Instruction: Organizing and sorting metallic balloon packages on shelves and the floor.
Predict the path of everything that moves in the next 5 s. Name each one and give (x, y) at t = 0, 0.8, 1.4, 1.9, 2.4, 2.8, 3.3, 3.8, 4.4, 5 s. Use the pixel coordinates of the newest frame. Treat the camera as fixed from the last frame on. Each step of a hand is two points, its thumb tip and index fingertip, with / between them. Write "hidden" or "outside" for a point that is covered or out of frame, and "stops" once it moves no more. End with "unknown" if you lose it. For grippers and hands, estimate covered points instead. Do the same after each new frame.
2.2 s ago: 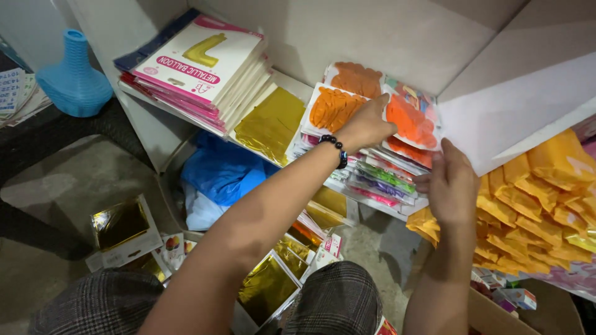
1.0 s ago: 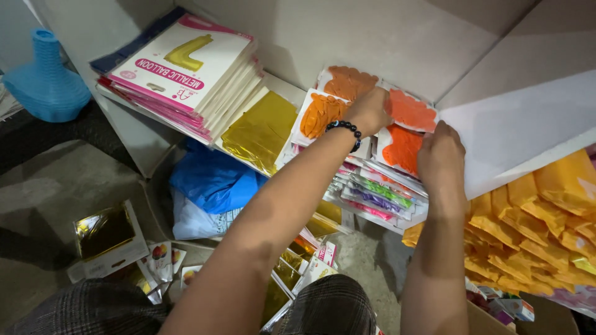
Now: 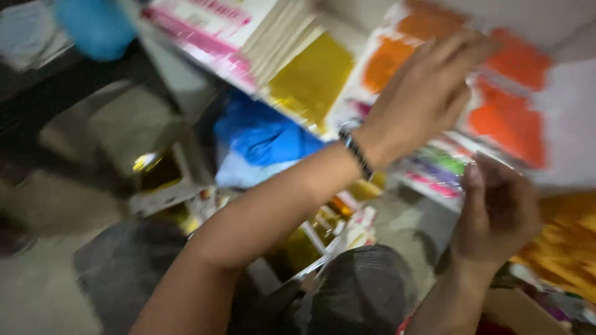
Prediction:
white party balloon packet: (226, 230) (226, 230) (239, 237) (240, 238) (232, 238) (214, 243) (236, 212) (256, 223) (267, 222) (438, 154)
left hand: (460, 85)/(492, 42) (228, 240)/(226, 230) (235, 248)/(236, 245) (246, 256)/(240, 254) (234, 239)/(233, 246) (215, 238)/(209, 237) (226, 225)/(228, 223) (231, 223)/(235, 220) (244, 232)/(237, 211) (381, 147)/(377, 113)
right hand: (477, 169)/(491, 161) (252, 252)/(252, 243) (267, 244)/(267, 232) (268, 238)/(274, 224) (255, 242)/(257, 239) (237, 239)/(237, 237) (274, 213)/(271, 212) (300, 226)/(297, 223) (306, 234)/(313, 218) (458, 208)/(465, 198)

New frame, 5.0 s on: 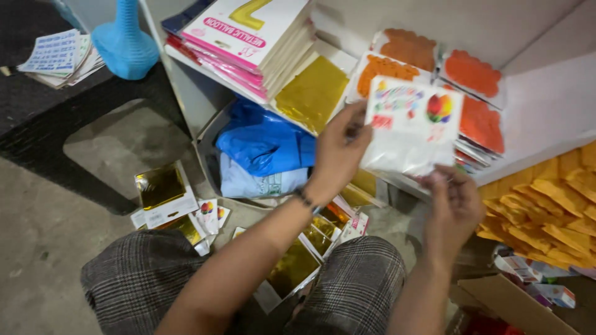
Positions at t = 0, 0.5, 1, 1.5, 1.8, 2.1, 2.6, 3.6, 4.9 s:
white party balloon packet: (413, 128) (476, 103) (475, 114) (472, 118) (455, 133) stops
white party balloon packet: (208, 215) (208, 215) (208, 215) (208, 215) (208, 215) (208, 215) (208, 215) (210, 233) (250, 250)
left hand: (370, 130)/(366, 105) (439, 88)/(445, 80) (441, 97)/(446, 90) (442, 104)/(444, 96) (383, 138)/(386, 117) (242, 200)/(239, 192) (224, 270)/(224, 270) (225, 260)/(224, 258) (240, 260)/(241, 251)
right hand: (434, 176)/(439, 168) (492, 151)/(504, 135) (485, 157)/(511, 139) (474, 164)/(500, 142) (441, 189)/(454, 185) (289, 213)/(291, 219) (244, 261)/(241, 256) (226, 252)/(226, 252) (270, 248)/(265, 235)

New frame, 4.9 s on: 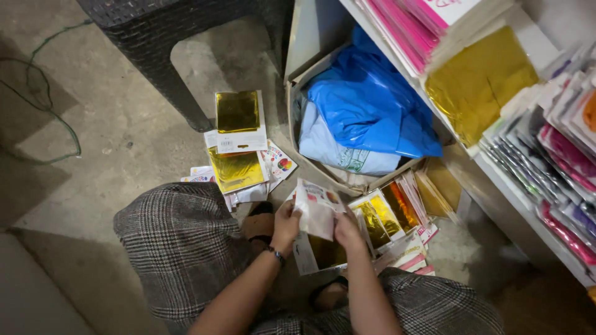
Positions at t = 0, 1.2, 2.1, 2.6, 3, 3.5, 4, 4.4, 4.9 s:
white party balloon packet: (318, 208) (400, 206) (561, 176) outside outside outside outside stops
white party balloon packet: (302, 202) (302, 202) (302, 202) (302, 202) (302, 202) (302, 202) (302, 202) (302, 202) (292, 214)
left hand: (300, 210)/(303, 202) (377, 209)/(367, 214) (503, 162)/(506, 112) (588, 89)/(586, 51) outside outside (358, 138)/(362, 127) (282, 191)/(285, 193) (291, 239)/(293, 231)
right hand: (331, 210)/(330, 195) (412, 234)/(420, 210) (556, 240)/outside outside outside outside (459, 233)/(469, 222) (313, 210)/(310, 203) (311, 215)/(314, 199)

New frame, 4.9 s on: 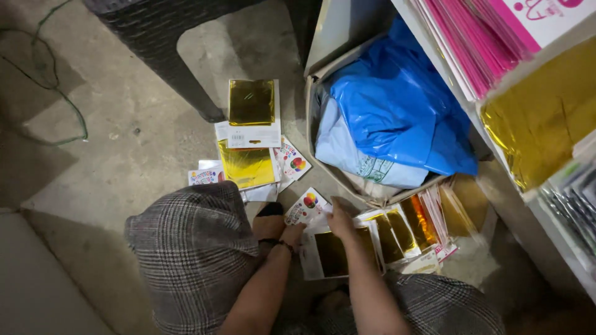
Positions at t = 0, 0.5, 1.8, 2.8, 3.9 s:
white party balloon packet: (309, 209) (306, 204) (447, 307) hidden outside
left hand: (305, 232)/(307, 224) (302, 218)/(305, 225) (361, 250)/(360, 245) outside outside
right hand: (328, 212)/(333, 195) (319, 208)/(325, 203) (459, 242)/(453, 257) outside outside

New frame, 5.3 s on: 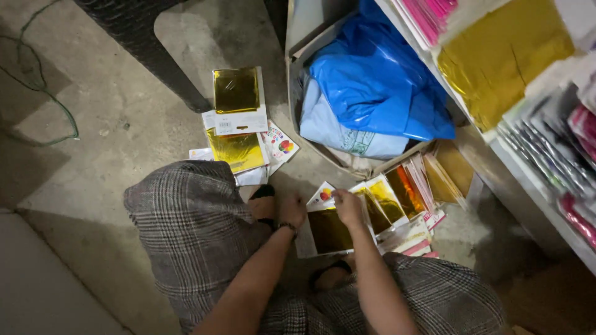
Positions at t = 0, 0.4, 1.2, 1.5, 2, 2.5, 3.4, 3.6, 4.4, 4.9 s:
pale mint balloon packet: (322, 197) (317, 194) (313, 201) (309, 202) (317, 177) (347, 216) (353, 213) (345, 203) (332, 210) (333, 222)
left hand: (304, 199)/(302, 200) (303, 204)/(302, 205) (305, 210)/(304, 203) (306, 206)/(305, 203) (316, 183)/(283, 153) (309, 195)/(315, 191) (316, 204)/(320, 196) (312, 196)/(313, 196) (309, 197)/(304, 193) (307, 194)/(303, 195)
right hand: (334, 195)/(333, 191) (326, 201)/(332, 180) (318, 199)/(323, 188) (315, 198)/(318, 190) (345, 182)/(348, 174) (389, 190)/(384, 186) (386, 195)/(388, 203) (382, 194)/(381, 200) (360, 207)/(363, 189) (368, 201)/(365, 200)

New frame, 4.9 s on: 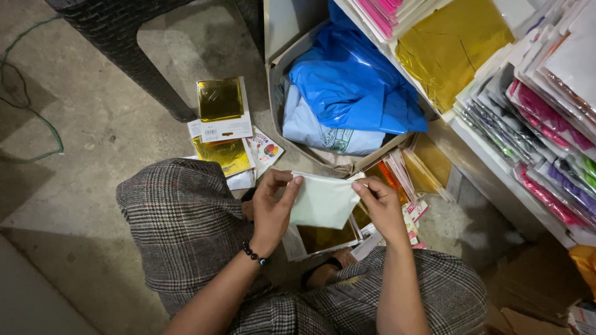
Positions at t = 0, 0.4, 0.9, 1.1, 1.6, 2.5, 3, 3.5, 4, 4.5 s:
pale mint balloon packet: (323, 200) (325, 217) (323, 218) (322, 202) (382, 158) outside outside outside hidden hidden
left hand: (299, 180)/(296, 182) (314, 192)/(313, 191) (313, 188)/(316, 194) (299, 174)/(303, 180) (346, 169)/(341, 141) outside outside outside outside (263, 149)/(264, 148)
right hand: (355, 187)/(353, 187) (341, 199)/(340, 190) (353, 194)/(352, 191) (350, 198)/(360, 166) (418, 181)/(431, 157) outside outside outside outside (332, 179)/(334, 185)

